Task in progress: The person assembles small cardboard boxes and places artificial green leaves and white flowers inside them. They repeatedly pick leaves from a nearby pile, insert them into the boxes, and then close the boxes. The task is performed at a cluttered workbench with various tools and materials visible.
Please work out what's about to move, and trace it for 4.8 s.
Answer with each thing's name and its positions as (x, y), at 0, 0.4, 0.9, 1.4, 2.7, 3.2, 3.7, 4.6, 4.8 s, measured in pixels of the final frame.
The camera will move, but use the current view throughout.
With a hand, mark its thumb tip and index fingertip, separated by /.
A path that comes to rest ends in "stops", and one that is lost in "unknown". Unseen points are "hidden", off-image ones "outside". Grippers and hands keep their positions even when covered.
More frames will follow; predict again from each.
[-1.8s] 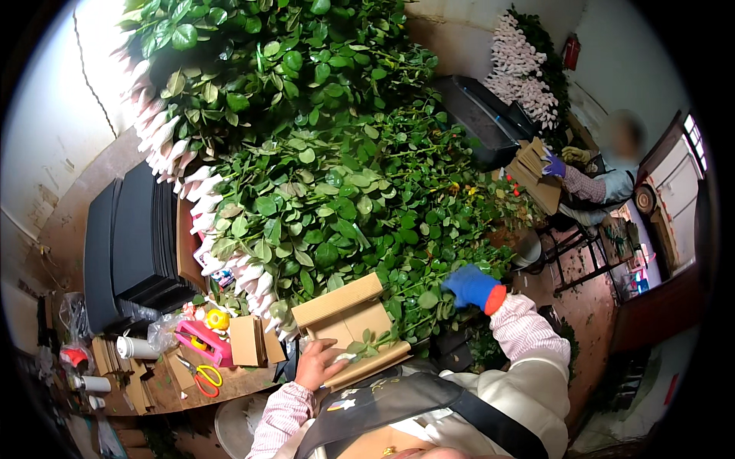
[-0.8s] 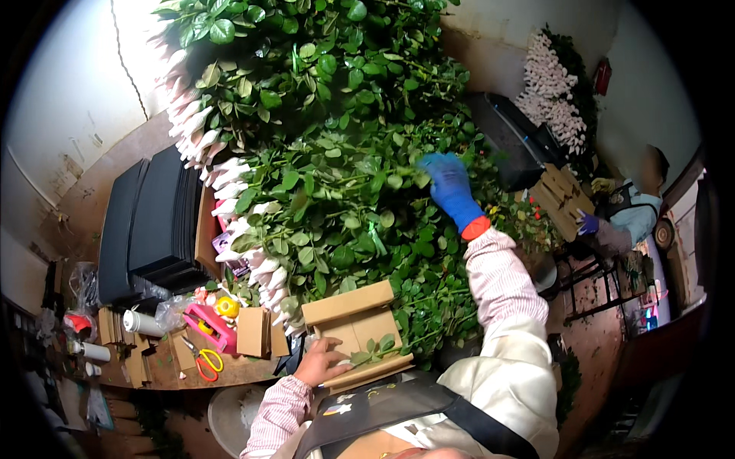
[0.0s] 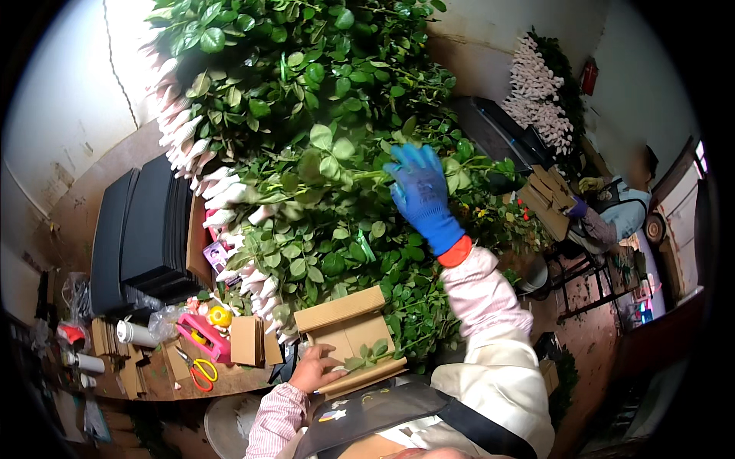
leafy rose stem: (350, 174) (378, 183) (377, 226) (370, 278) (382, 315) (398, 342) (401, 342) hidden hidden
leafy rose stem: hidden hidden hidden hidden hidden (347, 257) (365, 280) (392, 333) (388, 333)
left hand: (343, 374)/(339, 365) (341, 375)/(338, 365) (346, 373)/(342, 364) (348, 373)/(344, 364) (344, 377)/(335, 349) (342, 375)/(337, 356) (339, 364)/(332, 358) (340, 363)/(333, 345) (339, 365)/(333, 345)
right hand: (397, 186)/(390, 166) (436, 189)/(433, 175) (440, 212)/(431, 197) (435, 277)/(424, 264) (411, 305)/(401, 299) (377, 246)/(370, 230) (405, 273)/(393, 260) (371, 222)/(364, 210) (351, 186)/(348, 179)

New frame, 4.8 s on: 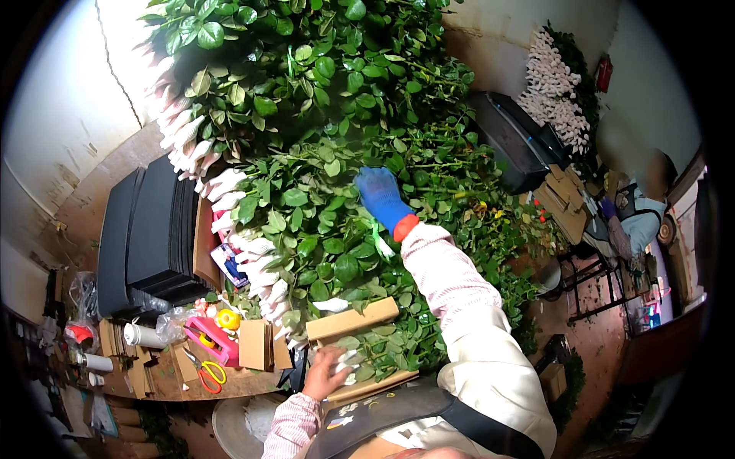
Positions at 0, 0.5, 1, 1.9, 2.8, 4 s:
leafy rose stem: (333, 178) (345, 179) (416, 229) (415, 322) (395, 338) (397, 338)
pair of leafy roses: hidden hidden hidden hidden (327, 169) (326, 184)
right hand: (363, 188)/(359, 180) (389, 187)/(378, 171) (469, 226)/(459, 210) (463, 299)/(456, 284) (363, 157)/(354, 148) (357, 183)/(360, 172)

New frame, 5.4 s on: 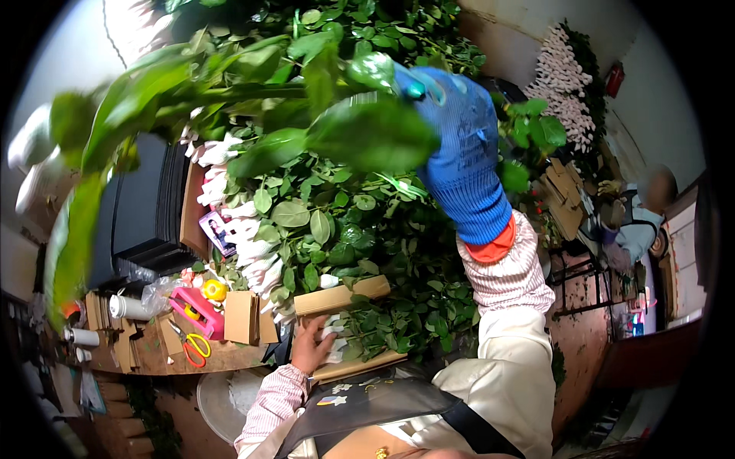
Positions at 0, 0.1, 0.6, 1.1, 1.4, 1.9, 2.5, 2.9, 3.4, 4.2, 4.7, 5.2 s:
pair of leafy roses: (276, 98) (259, 88) (304, 127) (316, 119) (316, 119) (316, 119) (316, 119) (316, 119) (316, 119) (316, 119) (316, 119) hidden
green plastic ribbon: (400, 187) (400, 187) (407, 179) (409, 176) (431, 169) (373, 124) (293, 368) (281, 365) (313, 276) outside hidden hidden
leafy rose stem: hidden hidden hidden (349, 197) (375, 176) (329, 195) (329, 195) (329, 195) (329, 195) (329, 195) (329, 195) (347, 205)
left hand: (333, 336)/(325, 316) (335, 335)/(326, 317) (340, 336)/(332, 317) (340, 332)/(331, 312) (340, 332)/(332, 312) (345, 325)/(337, 306) (348, 328)/(340, 308) (345, 324)/(335, 308) (343, 327)/(336, 308) (349, 325)/(341, 306) (341, 327)/(334, 308) (333, 332)/(324, 313)
right hand: (410, 103)/(385, 65) (383, 70)/(355, 44) (365, 145)/(371, 133) (422, 194)/(435, 191) (456, 177)/(443, 183) (388, 133)/(379, 123) (286, 458)/(284, 451) (281, 396)/(273, 384) (343, 274)/(349, 263) outside (267, 389)/(243, 379) (366, 204)/(362, 189)

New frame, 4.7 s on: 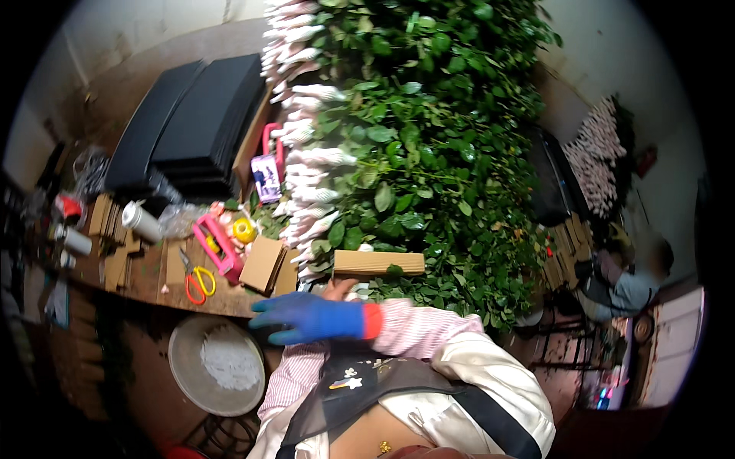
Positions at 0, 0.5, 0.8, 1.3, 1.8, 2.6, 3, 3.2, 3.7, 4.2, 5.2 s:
leafy rose stem: (425, 172) (412, 181) (431, 221) (422, 240) (445, 292) (430, 281) (425, 280) (425, 280) (426, 275) (425, 280) (414, 281)
white mesh bud sleeves: hidden hidden hidden hidden (339, 288) (352, 284) (357, 282) (355, 285) (343, 284) (329, 285) (313, 323)
left hand: (356, 300)/(355, 281) (348, 302)/(345, 283) (348, 305)/(345, 285) (344, 295)/(342, 283) (343, 296)/(338, 282) (354, 293)/(349, 282) (356, 284)/(347, 288) (348, 289)/(345, 295) (352, 286)/(345, 288) (325, 282)/(329, 292) (321, 307)/(312, 310)
right hand: (277, 338)/(255, 321) (420, 189)/(422, 175) (423, 230)/(417, 213) (401, 253)/(393, 239) (430, 293)/(430, 287) (376, 297)/(378, 287) (376, 291)/(380, 280) (379, 289)/(385, 284) (378, 295)/(383, 280) (376, 293)/(380, 280) (368, 306)/(376, 300)

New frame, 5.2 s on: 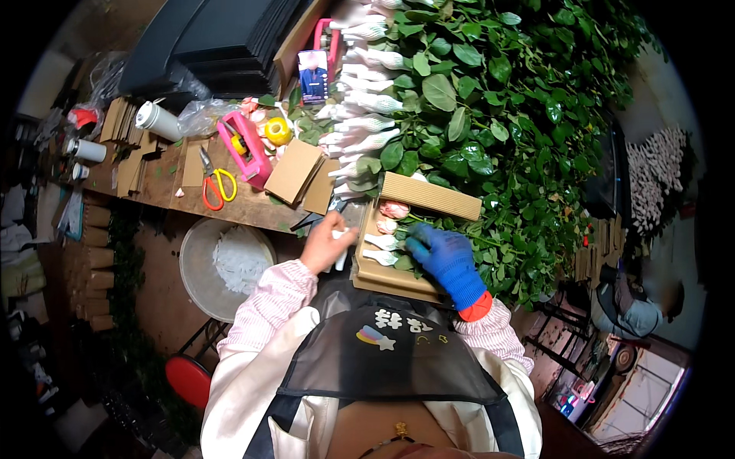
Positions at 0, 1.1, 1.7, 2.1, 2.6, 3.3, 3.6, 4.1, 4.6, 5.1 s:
white mesh bud sleeves: (341, 247) (347, 264) hidden hidden hidden hidden hidden hidden hidden hidden
left hand: (354, 230)/(343, 231) (363, 245)/(359, 246) (371, 251)/(372, 207) (373, 255)/(378, 211) (383, 266)/(374, 210) (389, 249)/(384, 225) (391, 241)/(384, 230) (391, 236)/(380, 207) (391, 227)/(383, 214) (390, 225)/(380, 212)
right hand: (408, 244)/(417, 237) (397, 261)/(409, 251) (402, 261)/(409, 255) (402, 265)/(401, 257) (402, 253)/(407, 248) (399, 243)/(403, 236) (406, 239)/(412, 221) (401, 229)/(409, 224) (414, 232)/(408, 212) (437, 261)/(432, 270)

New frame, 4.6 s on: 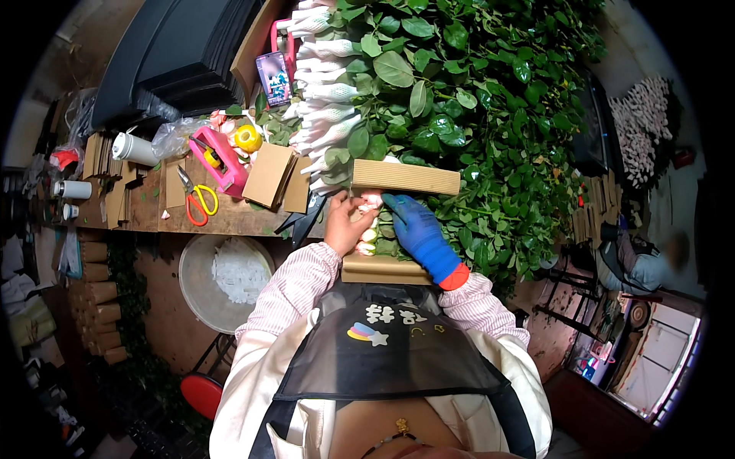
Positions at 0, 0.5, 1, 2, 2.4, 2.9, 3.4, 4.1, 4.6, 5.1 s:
corrugated cardboard wrapper: (397, 221) (397, 221) (406, 244) (404, 218) (414, 197) (404, 207) (391, 217) (386, 216) (384, 215) (378, 220)
small cardboard divider: (268, 174) (268, 174) (268, 174) (268, 174) (270, 172) (321, 208) (410, 228) (417, 229) (417, 229) hidden
leafy rose stems: hidden hidden hidden hidden hidden hidden (431, 106) (431, 105) (430, 116) (419, 196)
left hand: (374, 214)/(364, 203) (372, 213)/(361, 202) (377, 217)/(366, 202) (390, 236)/(396, 201) (402, 236)/(409, 208) (389, 240)/(397, 218) (346, 221)/(355, 206) (374, 238)/(373, 229) (370, 234)/(372, 226) (357, 241)/(355, 226)
right hand: (396, 216)/(387, 196) (422, 242)/(420, 252) (469, 280)/(454, 280) (391, 242)/(397, 234) (279, 181)/(269, 170) (340, 210)/(337, 193) (385, 212)/(393, 220) (456, 116)/(461, 96) (470, 125)/(469, 110) (478, 195)/(474, 183)

